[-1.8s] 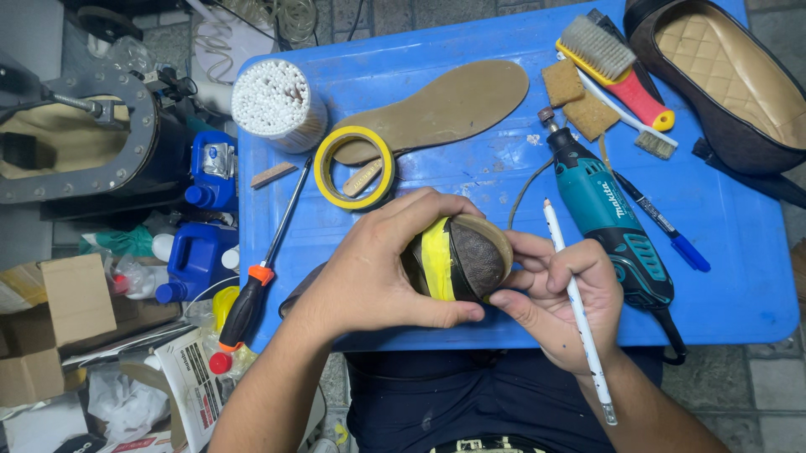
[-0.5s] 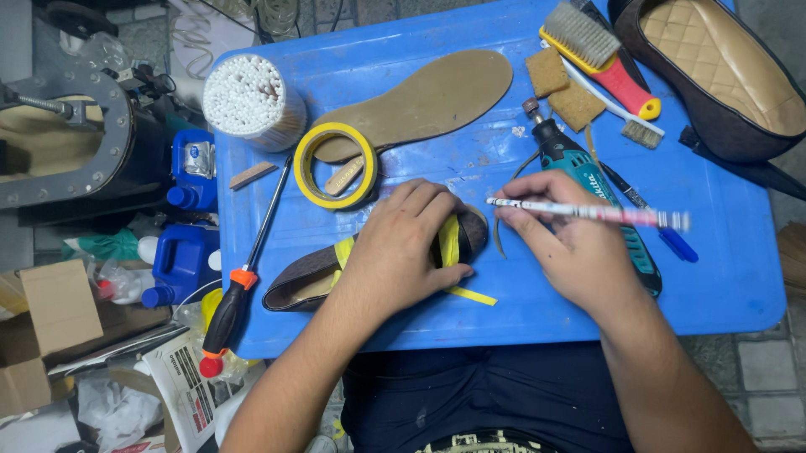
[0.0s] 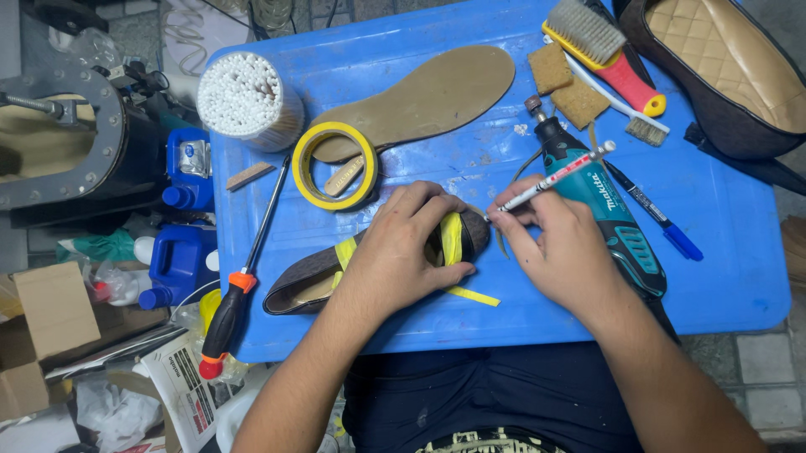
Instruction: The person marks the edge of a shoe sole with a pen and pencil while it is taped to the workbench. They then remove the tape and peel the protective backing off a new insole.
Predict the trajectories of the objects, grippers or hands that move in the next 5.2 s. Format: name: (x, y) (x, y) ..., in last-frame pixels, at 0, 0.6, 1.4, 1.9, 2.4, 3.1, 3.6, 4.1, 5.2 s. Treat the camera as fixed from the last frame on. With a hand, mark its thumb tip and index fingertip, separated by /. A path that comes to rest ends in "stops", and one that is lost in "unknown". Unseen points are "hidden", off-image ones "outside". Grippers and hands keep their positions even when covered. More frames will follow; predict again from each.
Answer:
white patterned pencil: (552, 180) (578, 227) (561, 186) (499, 144) (573, 237) (629, 240) (627, 307) (630, 322) (626, 287)
brown flat shoe with quilted lining: (371, 264) (374, 261) (376, 259) (378, 259) (374, 260) (376, 261) (401, 284) (423, 286) (428, 289)
tan rubber sole with pen marks: hidden hidden hidden hidden hidden hidden (489, 238) (435, 245) (431, 262)
yellow tape strip: (451, 239) (452, 235) (452, 232) (457, 229) (452, 230) (455, 235) (451, 274) (481, 279) (506, 250)
left hand: (467, 275)/(461, 207) (466, 272)/(462, 203) (466, 271)/(462, 200) (473, 273)/(441, 206) (468, 274)/(434, 210) (452, 295)/(444, 190) (454, 319)/(438, 238) (454, 353)/(404, 236) (404, 321)/(390, 279)
right hand: (498, 217)/(501, 205) (507, 239)/(515, 229) (501, 208)/(505, 199) (469, 191)/(471, 182) (507, 236)/(510, 231) (538, 252)/(547, 244) (563, 273)/(564, 251) (516, 302)/(568, 265) (548, 265)/(590, 248)

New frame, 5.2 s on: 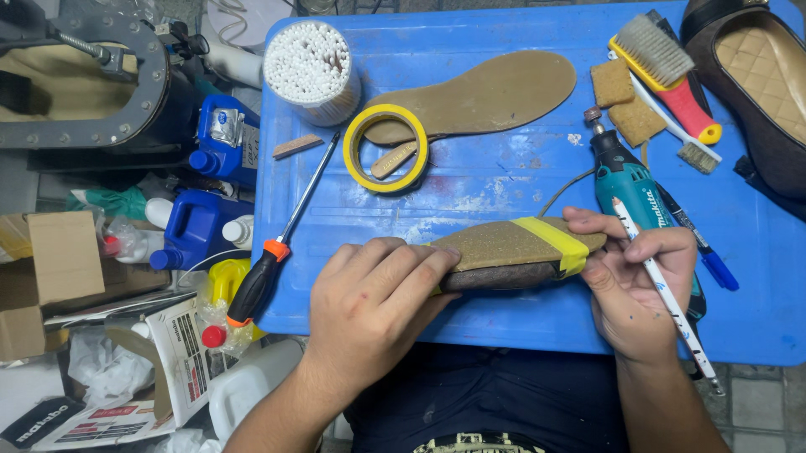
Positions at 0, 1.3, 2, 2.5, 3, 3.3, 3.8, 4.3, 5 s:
white patterned pencil: (665, 292) (601, 326) (614, 311) (656, 296) (640, 249) (657, 248) (619, 245) (598, 267) (711, 180)
brown flat shoe with quilted lining: (472, 272) (473, 268) (464, 266) (478, 265) (456, 243) (467, 234) (454, 234) (458, 241) (434, 257)
tan rubber sole with pen marks: (479, 245) (478, 241) (462, 242) (474, 239) (449, 278) (461, 269) hidden hidden hidden
yellow tape strip: hidden (443, 272) (439, 257) (479, 258) (418, 241) (425, 234) (417, 249) (421, 249) (407, 226)
yellow tape strip: (558, 242) (539, 234) (569, 261) (599, 252) (556, 245) (566, 224) (529, 210) (530, 233) (490, 299)
left hand: (451, 297)/(449, 253) (458, 284)/(449, 250) (403, 302)/(385, 235) (426, 322)/(386, 245) (328, 188)/(360, 201) (324, 197)/(366, 209) (373, 256)/(358, 242) (423, 263)/(407, 259) (402, 244)/(384, 230)
right hand: (588, 264)/(632, 252) (506, 288)/(559, 271) (518, 280)/(570, 265) (555, 266)/(620, 247) (569, 264)/(580, 198) (572, 249)/(626, 199) (554, 217)/(592, 197) (558, 234)/(574, 224) (613, 253)/(621, 224)

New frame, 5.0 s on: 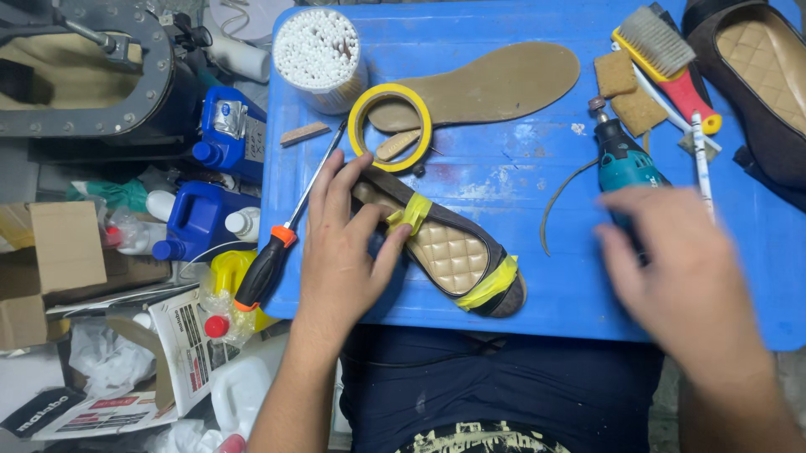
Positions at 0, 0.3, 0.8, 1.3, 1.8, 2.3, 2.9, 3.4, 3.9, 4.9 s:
white patterned pencil: (703, 170) (748, 177) stops
brown flat shoe with quilted lining: (437, 243) (407, 245) (408, 251) (441, 243) (433, 231) (434, 230) (436, 232) (462, 241) (464, 238) (460, 234)
thin yellow blade: (496, 261) (495, 260) (502, 251) (484, 225) (456, 231) (462, 231) (456, 234) (555, 263) (589, 298) (545, 295)
yellow tape strip: (411, 214) (378, 225) (382, 228) (437, 222) (439, 221) (433, 228) (423, 242) (416, 266) stops
yellow tape strip: (491, 284) (460, 287) (460, 299) (498, 304) (490, 303) hidden hidden (523, 290) (541, 277) (539, 277)
left hand: (405, 231)/(388, 216) (368, 234)/(354, 228) (371, 238)/(361, 231) (427, 232)/(416, 229) (426, 233)/(415, 230) (418, 254)/(413, 243) (431, 242)/(404, 233) (456, 283)/(450, 265) (541, 303)/(530, 273) (534, 297)/(514, 295)
right hand: (610, 239)/(617, 210) (496, 272)/(492, 246) (514, 265)/(510, 247) (474, 233)/(476, 220) (458, 241)/(462, 233) (457, 239)/(458, 227) (462, 244)/(463, 237) (556, 271)/(554, 256) (583, 301)/(582, 284) (557, 303)/(558, 293)

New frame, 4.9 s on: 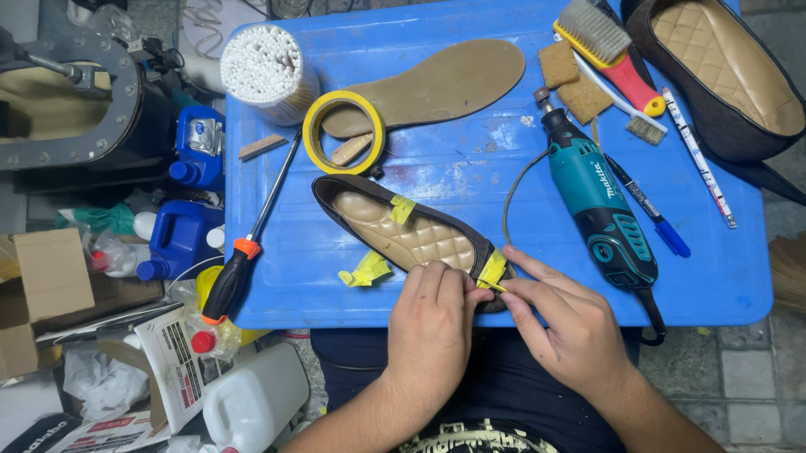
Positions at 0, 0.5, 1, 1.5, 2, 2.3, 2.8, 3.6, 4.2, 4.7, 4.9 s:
brown flat shoe with quilted lining: (409, 234) (408, 229) (407, 232) (412, 235) (416, 217) (422, 173) (472, 113) (431, 115) stops
tan rubber sole with pen marks: hidden hidden hidden hidden (397, 246) (397, 246) (397, 246) (397, 227) (406, 211) (409, 217) (422, 205)
thin yellow blade: (499, 288) (507, 286) (504, 290) (511, 256) hidden hidden hidden (532, 241) stops
yellow tape strip: (366, 269) (366, 269) (366, 269) (366, 269) (366, 269) (366, 269) (366, 269) (366, 269) (384, 252) (382, 239) (341, 233)
yellow tape strip: (491, 271) (490, 264) (489, 266) (467, 312) (455, 300) (454, 314) (448, 325) (452, 298) (423, 301) (377, 257) (389, 221)
left hand: (485, 291)/(466, 290) (478, 292)/(468, 275) (475, 289)/(469, 281) (468, 321)/(459, 314) (432, 308)/(428, 306) (438, 314)/(438, 315) (461, 318)/(452, 305) (450, 322)/(440, 308) (416, 317)/(400, 319) (390, 258)/(377, 216) (346, 225)/(358, 225)
right hand: (509, 295)/(509, 285) (511, 292)/(510, 282) (511, 296)/(512, 285) (519, 265)/(521, 252) (469, 311)/(473, 256) (496, 253)/(486, 227) (516, 177)/(510, 158) (417, 272)/(419, 219) (444, 212)/(437, 183) (445, 222)/(443, 179) (460, 206)/(458, 170)

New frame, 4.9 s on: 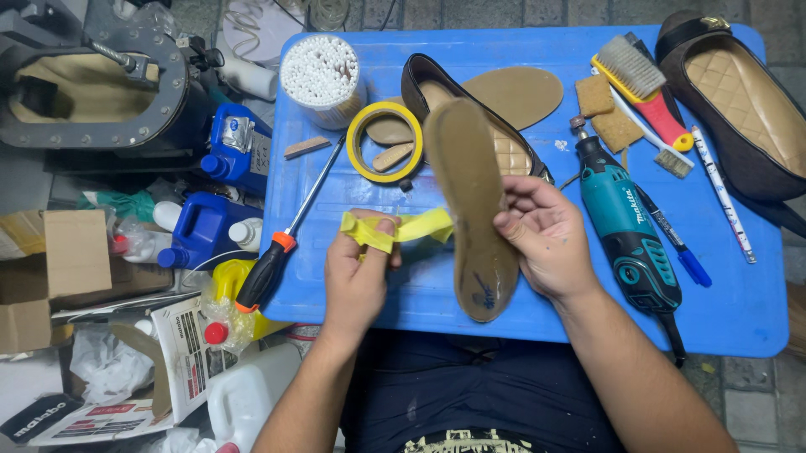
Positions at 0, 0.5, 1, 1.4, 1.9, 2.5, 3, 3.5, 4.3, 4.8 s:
tan rubber sole with pen marks: (472, 211) (499, 219) (504, 227) (502, 226) (497, 238) (424, 248) (450, 212) (454, 193) (455, 203) (453, 206)
thin yellow blade: (564, 256) (564, 256) (564, 256) (564, 256) (564, 256) (540, 252) (563, 234) (553, 251) stops
yellow tape strip: (378, 233) (378, 148) (399, 162) (395, 167) (380, 179) stops
yellow tape strip: (422, 226) (384, 165) (414, 164) (414, 166) stops
left hand: (387, 225)/(396, 226) (369, 152)/(374, 128) (393, 162)/(393, 146) (381, 174)/(386, 154) (472, 251)/(462, 201) (462, 246)/(452, 232) (511, 225)/(504, 210) (523, 230)/(525, 203) (529, 239)/(524, 214) (531, 243)/(526, 215)
right hand: (497, 217)/(497, 183) (506, 245)/(523, 182) (520, 238)/(533, 185) (535, 235)/(537, 196) (495, 270)/(492, 225) (548, 270)/(547, 248) (574, 244)/(575, 220) (551, 263)/(559, 243) (549, 257)/(560, 242) (551, 255)/(557, 242)

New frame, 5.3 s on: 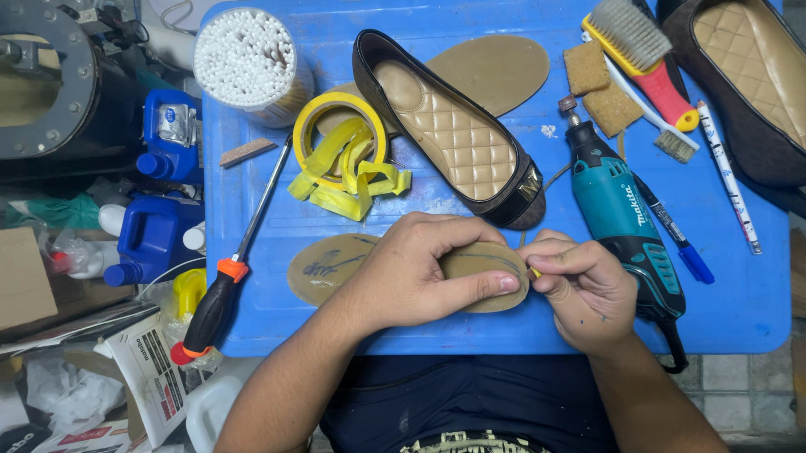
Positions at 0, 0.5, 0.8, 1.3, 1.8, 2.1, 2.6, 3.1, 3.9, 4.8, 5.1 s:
thin yellow blade: (535, 272) (533, 279) (530, 283) (526, 280) (525, 280) (524, 280) (523, 282) (522, 287) (530, 283) (524, 282) (522, 284)
left hand: (512, 289)/(507, 256) (507, 296)/(505, 271) (506, 300)/(500, 277) (506, 298)/(500, 275) (506, 299)/(503, 274) (507, 300)/(503, 278) (508, 302)/(502, 282) (509, 306)/(499, 287) (505, 298)/(506, 283) (511, 302)/(503, 285) (510, 303)/(499, 286)
right hand: (536, 282)/(538, 266) (532, 287)/(535, 274) (530, 286)/(532, 274) (528, 281)/(529, 274) (525, 280)/(527, 274) (523, 282)/(530, 277) (522, 282)/(527, 278) (523, 287)/(523, 283) (538, 291)/(538, 281) stops

